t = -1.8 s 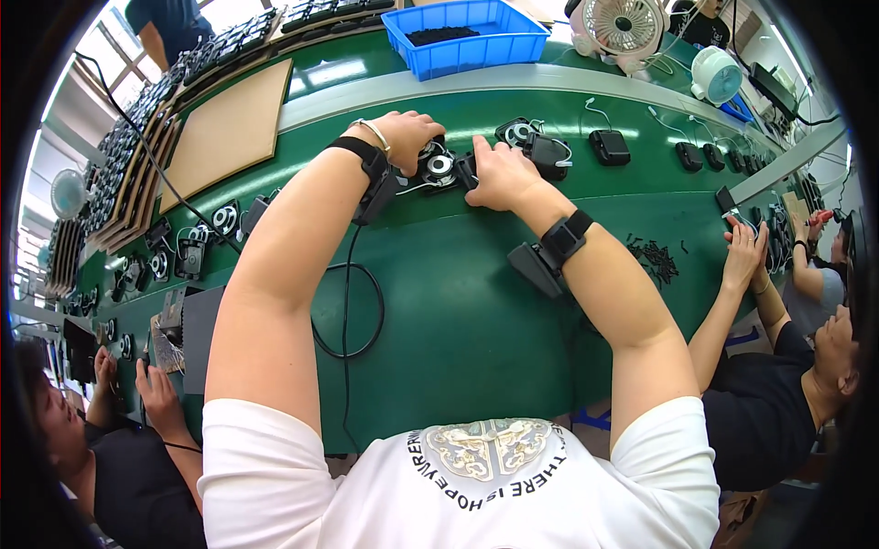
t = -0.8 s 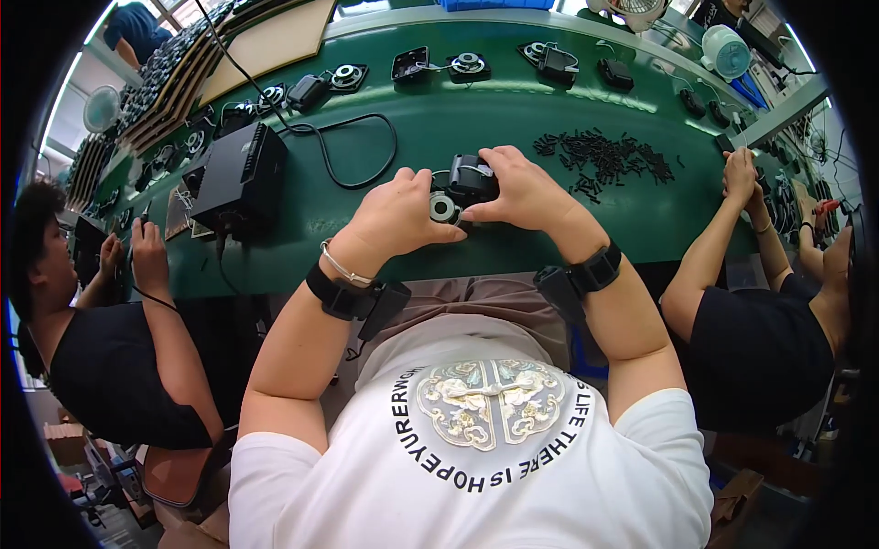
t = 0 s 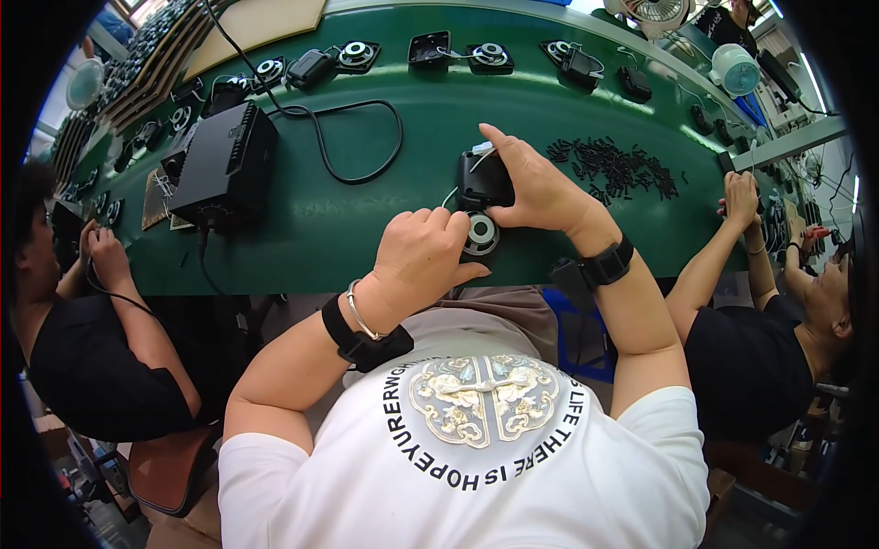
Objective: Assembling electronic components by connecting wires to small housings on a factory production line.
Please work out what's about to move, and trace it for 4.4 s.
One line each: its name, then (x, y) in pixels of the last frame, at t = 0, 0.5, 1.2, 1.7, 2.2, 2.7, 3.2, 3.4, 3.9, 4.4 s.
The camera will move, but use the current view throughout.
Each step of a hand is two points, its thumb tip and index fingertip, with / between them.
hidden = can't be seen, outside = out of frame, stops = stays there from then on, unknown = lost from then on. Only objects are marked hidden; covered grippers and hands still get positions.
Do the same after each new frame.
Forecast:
black speaker housing with white wire: (485, 178) (498, 177) (508, 203) (516, 207) (516, 201) (519, 198) (517, 198) (515, 199) (460, 238) (454, 247)
round speaker on black plate: (478, 233) (478, 233) (478, 233) (486, 208) (477, 200) (477, 194) (481, 195) (487, 199) hidden hidden
left hand: (471, 267)/(454, 240) (484, 211)/(467, 200) (505, 189)/(501, 179) (492, 202)/(501, 175) (476, 225)/(505, 155) (480, 227)/(506, 154) (482, 227)/(505, 156) (479, 220)/(492, 165) (459, 266)/(475, 227) (442, 280)/(470, 241)
right hand: (492, 210)/(481, 123) (499, 209)/(492, 115) (504, 231)/(505, 169) (506, 237)/(517, 177) (517, 229)/(518, 170) (527, 228)/(515, 169) (526, 228)/(510, 172) (519, 229)/(512, 173) (462, 269)/(471, 208) (462, 227)/(466, 212)

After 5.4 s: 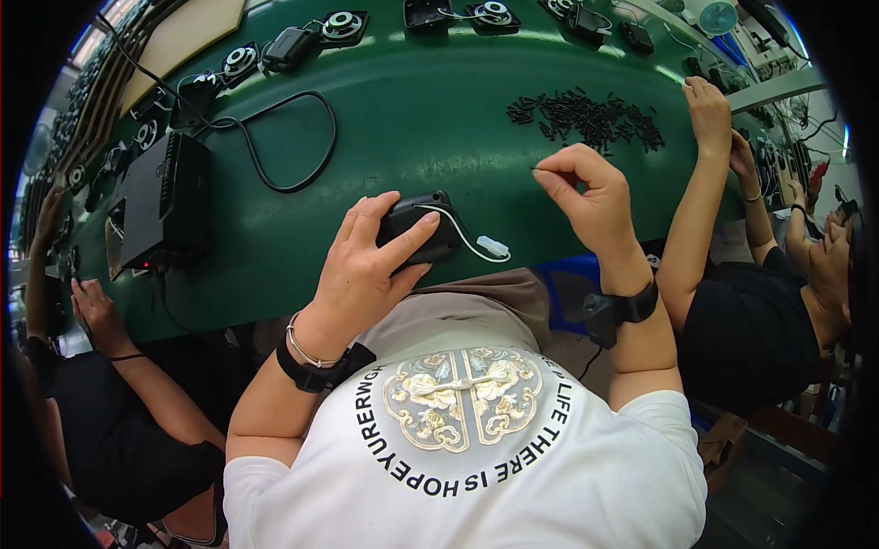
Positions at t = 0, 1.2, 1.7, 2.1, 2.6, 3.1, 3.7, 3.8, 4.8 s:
right hand: (546, 170)/(547, 164) (480, 198)/(488, 191) (553, 174)/(553, 164) (478, 259)/(473, 255) (463, 248)/(464, 240) (461, 242)/(465, 237) (473, 233)/(482, 222) (482, 228)/(494, 215) (558, 165)/(554, 152)

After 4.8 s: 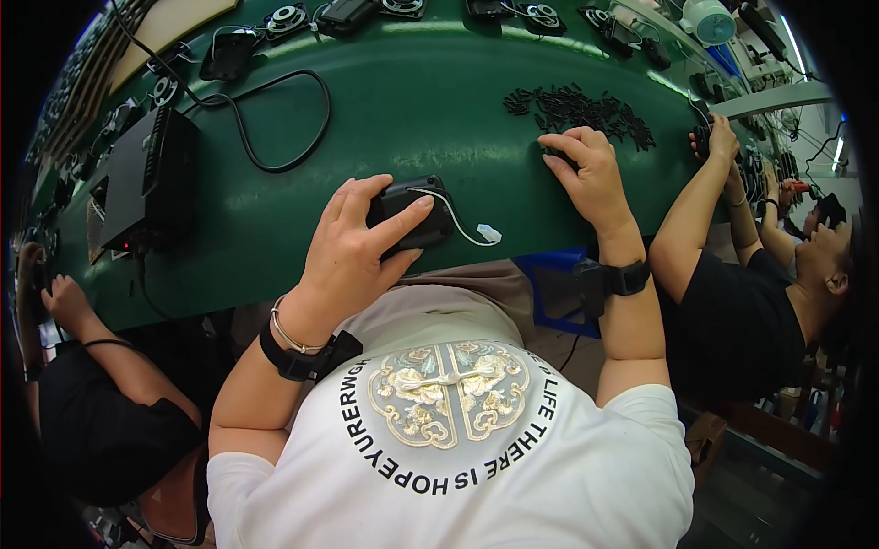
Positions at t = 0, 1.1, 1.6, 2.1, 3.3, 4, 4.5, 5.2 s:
black speaker housing with white wire: (411, 214) (409, 204) (409, 207) (416, 211) (422, 214) outside outside outside
left hand: (405, 252)/(430, 204) (412, 248)/(436, 201) (405, 250)/(428, 203) (404, 251)/(428, 202) (410, 254)/(435, 208) outside (479, 5)/outside (391, 32)/outside
right hand: (549, 159)/(546, 145) (427, 253)/(417, 241) (435, 243)/(427, 235) (558, 156)/(564, 148) (412, 161)/(424, 155) (433, 115)/(444, 114) (435, 124)/(450, 125) (464, 33)/outside

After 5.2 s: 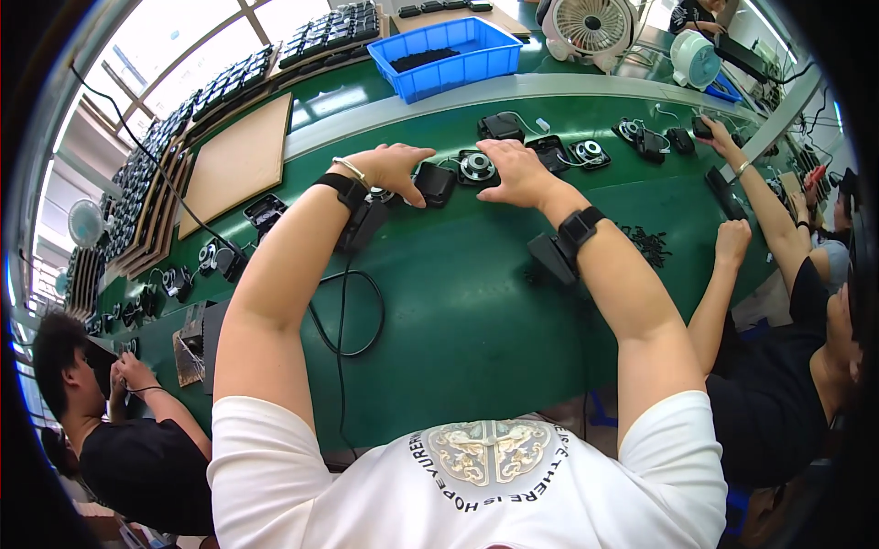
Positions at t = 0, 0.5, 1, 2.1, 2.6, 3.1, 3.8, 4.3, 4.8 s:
black speaker housing with white wire: (434, 183) (431, 189) (396, 334) (405, 409) (414, 384) (431, 403) (453, 391) stops
round speaker on black plate: (477, 167) (466, 172) (449, 272) (438, 395) (426, 409) (426, 409) (426, 409) (426, 409) hidden
left hand: (419, 202)/(431, 155) (423, 208)/(430, 166) (408, 280)/(415, 259) (384, 327)/(405, 307) (414, 309)/(402, 303) (422, 334)/(434, 324) (454, 346)/(456, 342) (459, 339)/(460, 330) (455, 380)/(480, 307)
right hand: (480, 192)/(478, 147) (469, 197)/(471, 152) (457, 287)/(451, 225) (436, 384)/(395, 322) (437, 359)/(431, 293) (453, 367)/(459, 314) (466, 373)/(473, 319) (468, 372)/(479, 321) (475, 383)/(479, 332)

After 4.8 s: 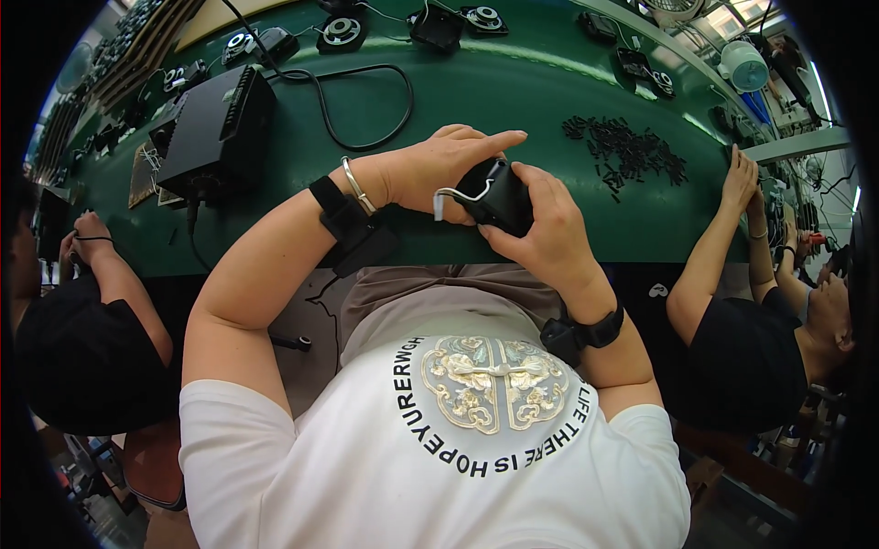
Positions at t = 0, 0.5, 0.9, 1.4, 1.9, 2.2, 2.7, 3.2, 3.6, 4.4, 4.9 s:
black speaker housing with white wire: (497, 196) (494, 200) (493, 201) (479, 189) (467, 195) (479, 190) (472, 193) (473, 193) (475, 193) (475, 196) (481, 197)
left hand: (466, 219)/(526, 135) (460, 218)/(524, 136) (456, 227)/(486, 175) (472, 223)/(492, 185) (468, 226)/(485, 188) (468, 227)/(491, 188) (461, 229)/(487, 187) (466, 230)/(492, 189) (468, 229)/(495, 188) (463, 232)/(491, 190) (465, 234)/(504, 197)
right hand: (491, 225)/(515, 164) (491, 227)/(511, 167) (484, 228)/(508, 168) (492, 194)/(499, 155) (478, 170)/(476, 162) (575, 169)/(574, 154) (614, 199)/(618, 192) (518, 200)/(520, 200) (509, 204)/(514, 200) (591, 165)/(599, 163) (510, 170)/(507, 164)

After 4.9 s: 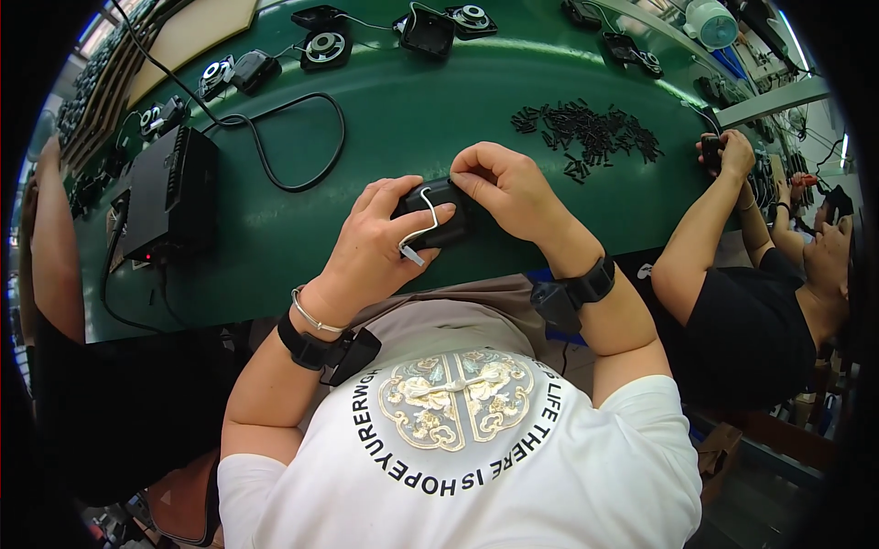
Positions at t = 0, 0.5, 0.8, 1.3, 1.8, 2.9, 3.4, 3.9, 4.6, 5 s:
right hand: (456, 179)/(454, 174) (570, 176)/(573, 168) (571, 185)/(571, 181) (435, 250)/(433, 240) (427, 247)/(427, 238) (549, 160)/(553, 155) (425, 190)/(435, 179) (432, 199)/(438, 186) (427, 197)/(427, 190) (427, 191)/(429, 183)

